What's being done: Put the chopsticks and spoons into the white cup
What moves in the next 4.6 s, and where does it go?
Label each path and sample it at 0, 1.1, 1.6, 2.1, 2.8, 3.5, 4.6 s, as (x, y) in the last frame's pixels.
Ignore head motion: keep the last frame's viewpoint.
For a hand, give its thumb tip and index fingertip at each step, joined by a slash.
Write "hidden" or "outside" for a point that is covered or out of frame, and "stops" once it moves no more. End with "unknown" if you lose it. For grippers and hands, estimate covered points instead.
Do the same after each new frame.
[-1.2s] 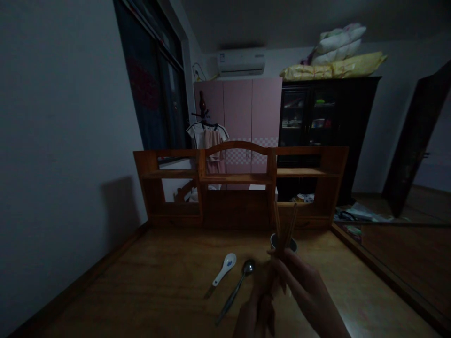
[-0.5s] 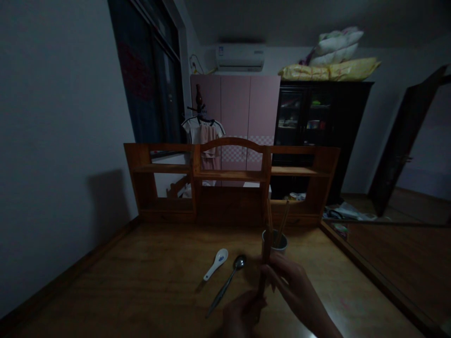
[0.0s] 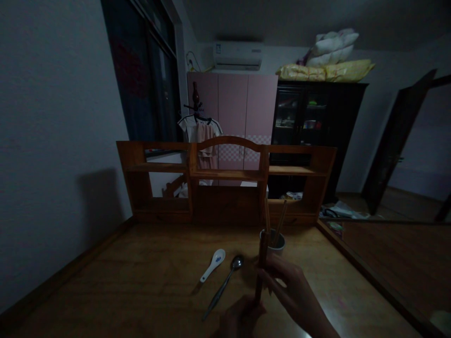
dark brown wooden chopsticks: (261, 268) (314, 215) (295, 228) (291, 226) stops
long metal spoon: (225, 283) (225, 283) (225, 283) (225, 283) (225, 283) (229, 279) (232, 273)
left hand: (262, 303)/(262, 305) (250, 288)/(258, 292) (252, 290)/(260, 297) (252, 289)/(262, 299) (254, 294)/(260, 299) (223, 288)/(223, 278) (225, 280)/(226, 283)
right hand: (263, 273)/(260, 275) (305, 225)/(304, 230) (297, 221)/(298, 229) (288, 227)/(288, 235) (311, 241)/(304, 245) (296, 276)/(296, 293) (297, 274)/(297, 291)

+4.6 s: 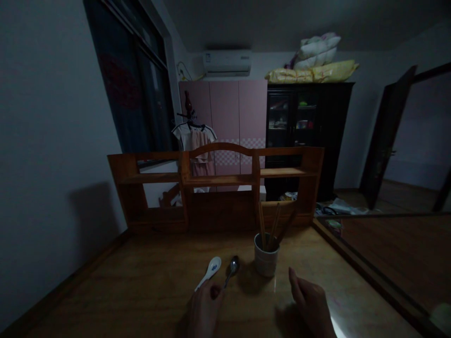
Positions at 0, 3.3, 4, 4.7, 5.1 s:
long metal spoon: (227, 281) (226, 282) (232, 270) (229, 275) (227, 279)
left hand: (221, 288)/(222, 292) (238, 277)/(241, 294) (220, 255)/(214, 253) (222, 271)/(215, 266) (222, 261)/(217, 267)
right hand: (291, 277)/(292, 295) (243, 275)/(241, 281) (225, 291)/(229, 292) (232, 295)/(229, 297) (234, 288)/(230, 294)

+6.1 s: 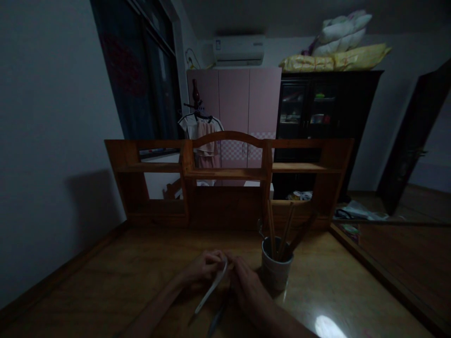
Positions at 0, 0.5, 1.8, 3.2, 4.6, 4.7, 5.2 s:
white ceramic soup spoon: (216, 281) (214, 283) (291, 250) (282, 260) stops
left hand: (224, 266)/(224, 275) (224, 272)/(214, 282) (206, 251)/(209, 258) (205, 255)/(210, 261) stops
right hand: (233, 273)/(226, 254) (228, 281)/(225, 276) (303, 247)/(302, 246) (285, 262)/(284, 266) (237, 266)/(232, 259) (237, 264)/(234, 257) (229, 267)/(223, 255)

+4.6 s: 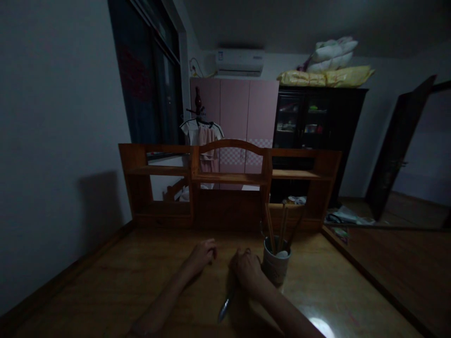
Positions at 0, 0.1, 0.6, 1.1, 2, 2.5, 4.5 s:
long metal spoon: (228, 297) (227, 299) (238, 295) (285, 240) (273, 241) (268, 239) (267, 231)
right hand: (241, 262)/(236, 257) (241, 261)/(238, 255) (236, 261)/(230, 251) (308, 209)/(302, 201) (283, 214)/(273, 209) (268, 227)/(258, 225) unknown

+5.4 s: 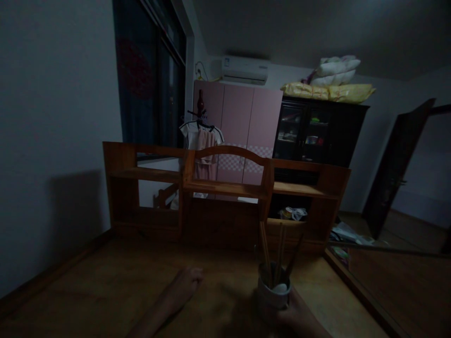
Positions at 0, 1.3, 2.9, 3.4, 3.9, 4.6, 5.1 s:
white utensil cup: hidden (277, 276) (232, 294) (230, 296) (229, 301) (225, 307) (224, 306)

